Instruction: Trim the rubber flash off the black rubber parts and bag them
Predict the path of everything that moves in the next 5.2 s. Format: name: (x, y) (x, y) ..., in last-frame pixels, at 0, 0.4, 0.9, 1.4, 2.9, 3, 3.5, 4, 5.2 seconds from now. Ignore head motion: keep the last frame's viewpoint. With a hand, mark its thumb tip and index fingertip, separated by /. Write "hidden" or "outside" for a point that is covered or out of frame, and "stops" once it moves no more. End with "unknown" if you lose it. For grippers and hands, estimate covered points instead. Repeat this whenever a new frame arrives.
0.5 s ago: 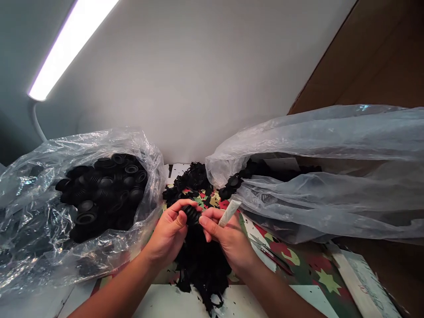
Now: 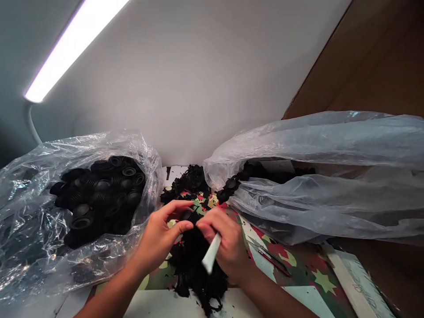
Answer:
black ribbed rubber boot: (190, 218) (190, 221) (185, 221) (179, 215) (191, 214) (192, 215) (190, 222) (191, 215) (113, 194)
white-handled trimming tool: (212, 252) (199, 245) (185, 264) (204, 253) (217, 221) (217, 221) (209, 233) (228, 207) (207, 223)
left hand: (191, 221)/(193, 205) (186, 223)/(195, 213) (192, 214)/(184, 214) (183, 209)/(174, 205) (193, 217)/(190, 201) (195, 220)/(195, 203) (196, 225)/(197, 213) (189, 218)/(190, 208) (118, 189)/(125, 180)
right hand: (199, 222)/(197, 230) (193, 220)/(196, 224) (192, 224)/(192, 239) (195, 223)/(194, 232) (204, 212)/(200, 214) (201, 215)/(197, 215) (201, 221)/(198, 227) (213, 205)/(215, 212) (200, 222)/(203, 230)

